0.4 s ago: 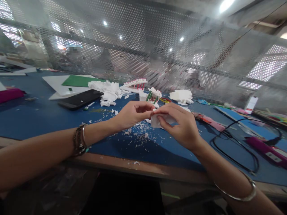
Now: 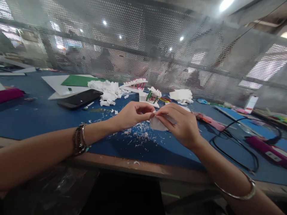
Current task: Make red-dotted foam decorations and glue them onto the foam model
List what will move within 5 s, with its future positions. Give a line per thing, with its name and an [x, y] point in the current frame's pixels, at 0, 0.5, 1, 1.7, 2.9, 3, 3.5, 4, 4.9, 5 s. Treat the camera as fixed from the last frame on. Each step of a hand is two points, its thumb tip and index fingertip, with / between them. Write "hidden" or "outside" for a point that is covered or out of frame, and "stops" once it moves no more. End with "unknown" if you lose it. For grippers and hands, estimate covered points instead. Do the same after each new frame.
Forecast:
left hand: [156, 116]/[155, 116] [156, 116]/[156, 117] [156, 117]/[156, 118] [156, 118]/[156, 118] [158, 119]/[158, 117] [160, 122]/[159, 117] [158, 116]/[158, 115] [159, 117]/[158, 115] [160, 115]/[158, 113] [160, 114]/[158, 113]
right hand: [158, 117]/[155, 117] [159, 119]/[152, 116] [161, 117]/[154, 117] [158, 117]/[156, 119] [158, 114]/[160, 117] stops

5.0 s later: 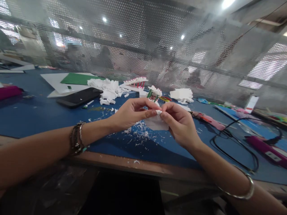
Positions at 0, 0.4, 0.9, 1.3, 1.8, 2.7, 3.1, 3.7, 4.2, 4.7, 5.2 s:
small white tissue piece: [157, 121] [157, 121] [159, 121] [158, 122] [156, 124] [158, 123] [160, 124] [162, 124] [160, 122] stops
left hand: [161, 113]/[159, 112] [158, 111]/[159, 109] [160, 117]/[160, 114] [159, 113]/[154, 113] [158, 117]/[156, 118] [157, 115]/[157, 117] [157, 117]/[156, 119] [161, 121]/[160, 117] [159, 114]/[159, 115] stops
right hand: [160, 113]/[162, 115] [161, 113]/[162, 114] [159, 113]/[164, 116] [160, 116]/[162, 112] [159, 118]/[156, 116] [162, 120]/[155, 117] [160, 117]/[158, 118] [160, 114]/[162, 117] [161, 112]/[162, 115] [161, 114]/[163, 115] [161, 115]/[162, 117]

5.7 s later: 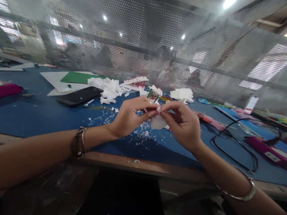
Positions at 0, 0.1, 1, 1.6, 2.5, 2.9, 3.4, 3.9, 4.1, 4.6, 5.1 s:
small white tissue piece: [158, 120] [157, 121] [156, 121] [156, 113] [153, 121] [155, 122] [155, 123] [157, 124] stops
left hand: [157, 113]/[161, 111] [157, 113]/[161, 110] [157, 114]/[161, 113] [156, 106]/[159, 106] [156, 112]/[158, 113] [156, 113]/[158, 115] [157, 114]/[158, 116] [156, 116]/[159, 117] [156, 117]/[160, 118] [156, 118]/[158, 121] [155, 117]/[158, 118]
right hand: [162, 113]/[162, 112] [161, 113]/[163, 110] [159, 115]/[164, 110] [157, 117]/[153, 121] [155, 118]/[156, 112] [159, 116]/[155, 114] [156, 119]/[154, 115] [158, 118]/[155, 118] [158, 119]/[154, 119] [157, 120]/[156, 120] [158, 121]/[154, 122]

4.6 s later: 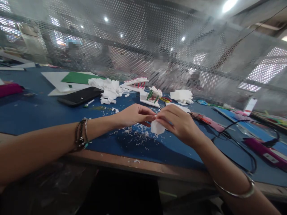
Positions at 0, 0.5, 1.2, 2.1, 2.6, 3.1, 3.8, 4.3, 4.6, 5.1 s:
small white tissue piece: [157, 126] [155, 126] [155, 126] [158, 123] [158, 118] [155, 116] [158, 116] [160, 113] [156, 114] [158, 115]
left hand: [156, 119]/[158, 122] [155, 117]/[158, 119] [156, 120]/[159, 122] [160, 118]/[160, 118] [157, 117]/[160, 114] [155, 115]/[156, 107] [157, 116]/[155, 112] [157, 113]/[156, 113] [152, 104]/[156, 105] [159, 116]/[158, 114]
right hand: [157, 120]/[156, 121] [158, 122]/[155, 122] [157, 122]/[157, 123] [159, 117]/[161, 119] [162, 114]/[162, 115] [158, 115]/[159, 113] [160, 114]/[156, 111] [164, 110]/[162, 108] [163, 112]/[160, 109] [160, 116]/[156, 114]

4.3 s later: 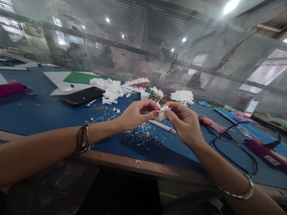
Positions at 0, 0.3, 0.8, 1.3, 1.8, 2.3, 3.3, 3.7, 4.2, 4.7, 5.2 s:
small white tissue piece: [161, 114] [158, 114] [159, 116] [157, 120] [157, 121] [156, 123] [161, 118] [161, 117] [157, 119] [158, 120] [154, 122]
left hand: [158, 114]/[158, 113] [153, 104]/[157, 106] [160, 116]/[160, 115] [161, 118]/[160, 116] [160, 119]/[160, 115] [161, 122]/[156, 118] [159, 115]/[165, 112] [163, 117]/[164, 114] [160, 115]/[161, 115] stops
right hand: [166, 111]/[163, 109] [164, 112]/[162, 110] [162, 117]/[158, 114] [162, 116]/[163, 114] [163, 115]/[165, 115] [161, 116]/[162, 117] [163, 117]/[168, 119] [162, 118]/[166, 122] [160, 116]/[163, 118] [160, 115]/[163, 117] [160, 119]/[158, 118]

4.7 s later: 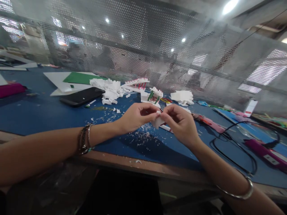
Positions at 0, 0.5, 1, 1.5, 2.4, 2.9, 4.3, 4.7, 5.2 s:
small white tissue piece: [158, 120] [154, 122] [156, 122] [158, 122] [157, 120] [157, 118] [157, 116] [158, 115] [159, 112]
left hand: [160, 115]/[161, 116] [159, 116]/[160, 117] [159, 116]/[162, 117] [158, 116]/[162, 117] [160, 116]/[161, 115] [158, 114]/[160, 113] [159, 113]/[162, 112] [159, 113]/[161, 108] [158, 111]/[159, 111]
right hand: [160, 115]/[163, 117] [160, 119]/[158, 118] [162, 120]/[156, 119] [162, 118]/[160, 120] [161, 115]/[161, 117] [160, 115]/[159, 115] [163, 112]/[163, 115] stops

